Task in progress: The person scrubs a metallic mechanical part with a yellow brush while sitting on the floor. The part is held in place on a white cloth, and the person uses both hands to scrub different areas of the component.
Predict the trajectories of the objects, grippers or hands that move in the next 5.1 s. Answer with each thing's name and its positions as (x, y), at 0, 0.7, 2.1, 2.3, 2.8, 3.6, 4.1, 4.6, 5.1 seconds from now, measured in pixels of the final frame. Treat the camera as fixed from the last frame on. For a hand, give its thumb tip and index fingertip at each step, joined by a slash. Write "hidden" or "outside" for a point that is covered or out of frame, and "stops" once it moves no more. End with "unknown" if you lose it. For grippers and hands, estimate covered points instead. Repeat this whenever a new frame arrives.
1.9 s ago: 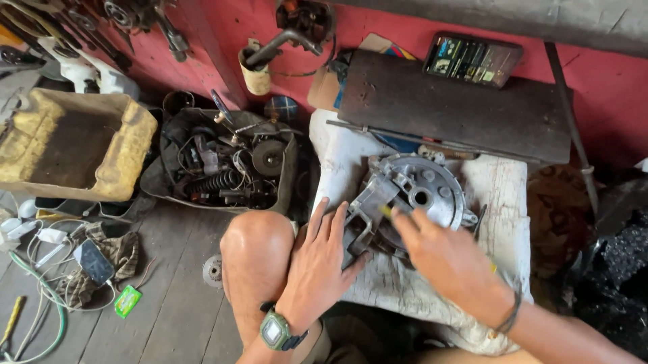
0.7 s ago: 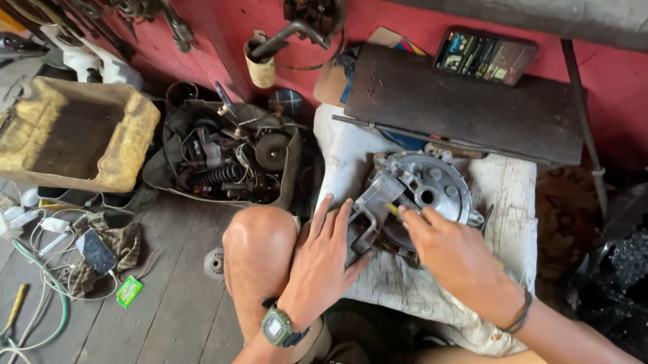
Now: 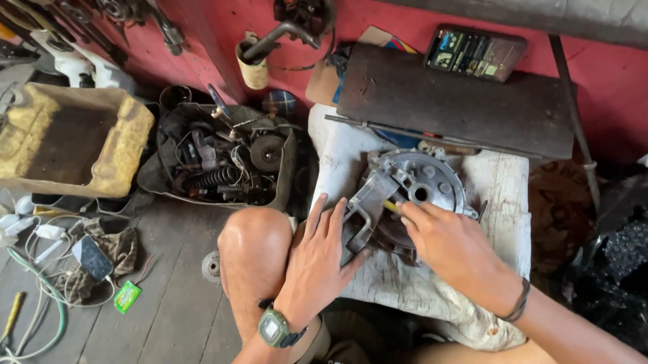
yellow brush: (391, 206) (387, 209) (381, 222) (388, 211) (390, 211) (377, 216) (372, 209) (377, 199) (375, 196)
right hand: (411, 225)/(403, 206) (408, 227)/(398, 208) (402, 239)/(396, 220) (411, 228)/(398, 202) (409, 228)/(408, 209) (408, 238)/(392, 212) (406, 232)/(382, 203) (401, 217)/(390, 195) (397, 214)/(391, 197)

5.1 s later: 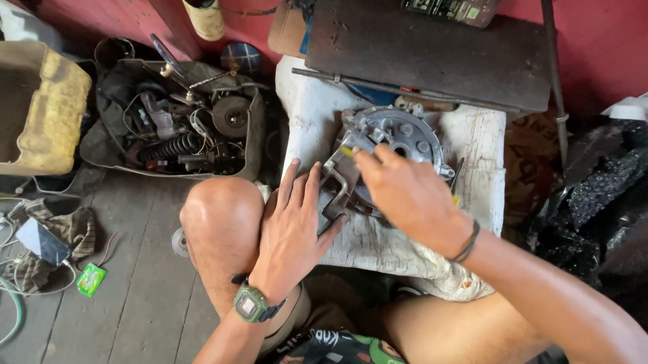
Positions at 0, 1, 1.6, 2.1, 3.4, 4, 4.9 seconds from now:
yellow brush: (347, 152) (340, 157) (348, 149) (360, 173) (349, 166) (355, 157) (368, 163)
right hand: (371, 170)/(364, 152) (363, 173)/(357, 155) (366, 164)/(361, 157) (399, 191)/(374, 162) (394, 189)/(369, 163) (404, 184)/(371, 158) (384, 201)/(379, 179)

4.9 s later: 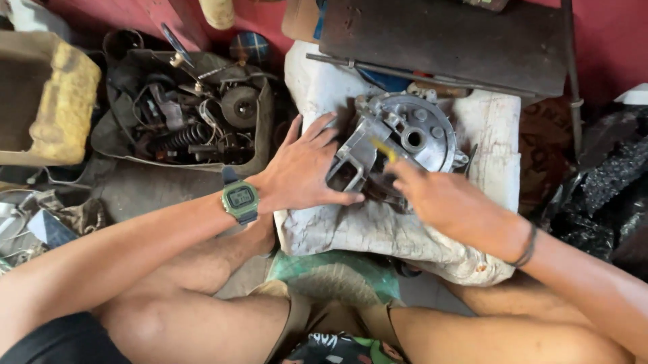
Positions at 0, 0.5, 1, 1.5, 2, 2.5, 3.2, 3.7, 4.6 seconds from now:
yellow brush: (385, 151) (374, 144) (364, 155) (371, 145) (375, 141) (374, 142) (372, 144) (372, 150) (366, 150)
right hand: (401, 189)/(396, 167) (406, 167)/(390, 150) (395, 180)/(397, 173) (401, 166)/(400, 160) (406, 163)/(404, 156) (404, 165)/(406, 160) (405, 167)/(400, 159) (409, 169)/(399, 160) (391, 167)/(390, 159)

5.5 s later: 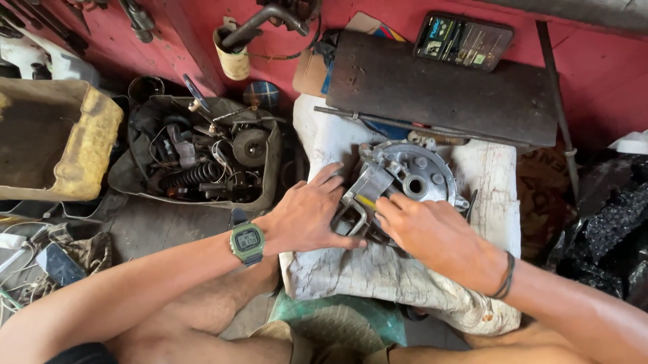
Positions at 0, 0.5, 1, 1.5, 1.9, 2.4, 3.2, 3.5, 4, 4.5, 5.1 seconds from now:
yellow brush: (367, 201) (366, 202) (366, 200) (365, 205) (370, 193) (372, 187) (370, 199) (369, 195) (367, 195) (366, 189) (369, 181)
left hand: (362, 246)/(333, 202) (362, 247)/(332, 202) (363, 248)/(331, 204) (363, 250)/(331, 205) (361, 247)/(330, 203) (363, 245)/(331, 201) (360, 246)/(333, 202) (361, 238)/(332, 201) (361, 236)/(332, 195) (360, 232)/(328, 194) (356, 233)/(333, 187)
right hand: (381, 221)/(388, 210) (386, 221)/(384, 207) (384, 220)/(384, 207) (381, 225)/(382, 206) (391, 210)/(387, 194) (389, 205)/(391, 188) (387, 215)/(383, 199) (384, 215)/(384, 198) (383, 214)/(390, 207) (381, 207)/(391, 202) (385, 202)/(390, 193)

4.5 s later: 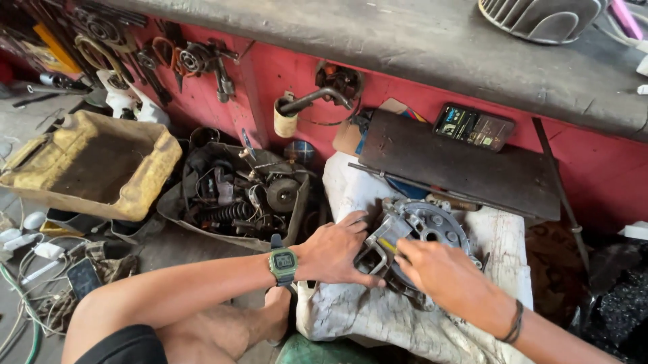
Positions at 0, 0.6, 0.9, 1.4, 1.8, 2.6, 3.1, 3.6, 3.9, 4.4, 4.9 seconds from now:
right hand: (401, 264)/(409, 260) (404, 259)/(409, 252) (403, 259)/(408, 258) (402, 263)/(406, 261) (404, 261)/(409, 250) (405, 265)/(406, 254) (405, 264)/(405, 253) (407, 267)/(404, 258) (400, 276)/(399, 264) (400, 280)/(401, 267) (398, 274)/(400, 266)

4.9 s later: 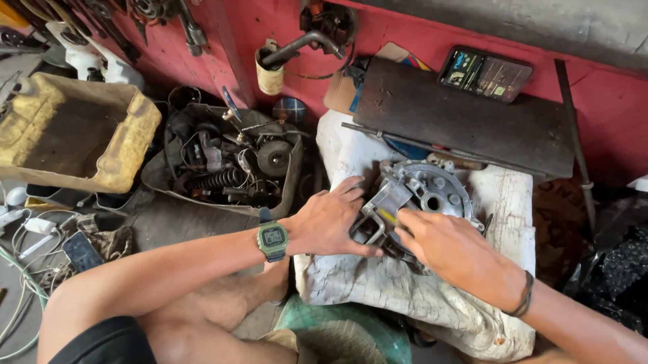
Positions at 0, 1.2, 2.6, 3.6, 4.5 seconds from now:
yellow brush: (388, 216) (392, 210) (395, 203) (398, 203) (388, 217)
right hand: (399, 234)/(402, 225) (418, 231)/(412, 221) (407, 220)/(409, 212) (412, 222)/(408, 202) (403, 234)/(399, 217)

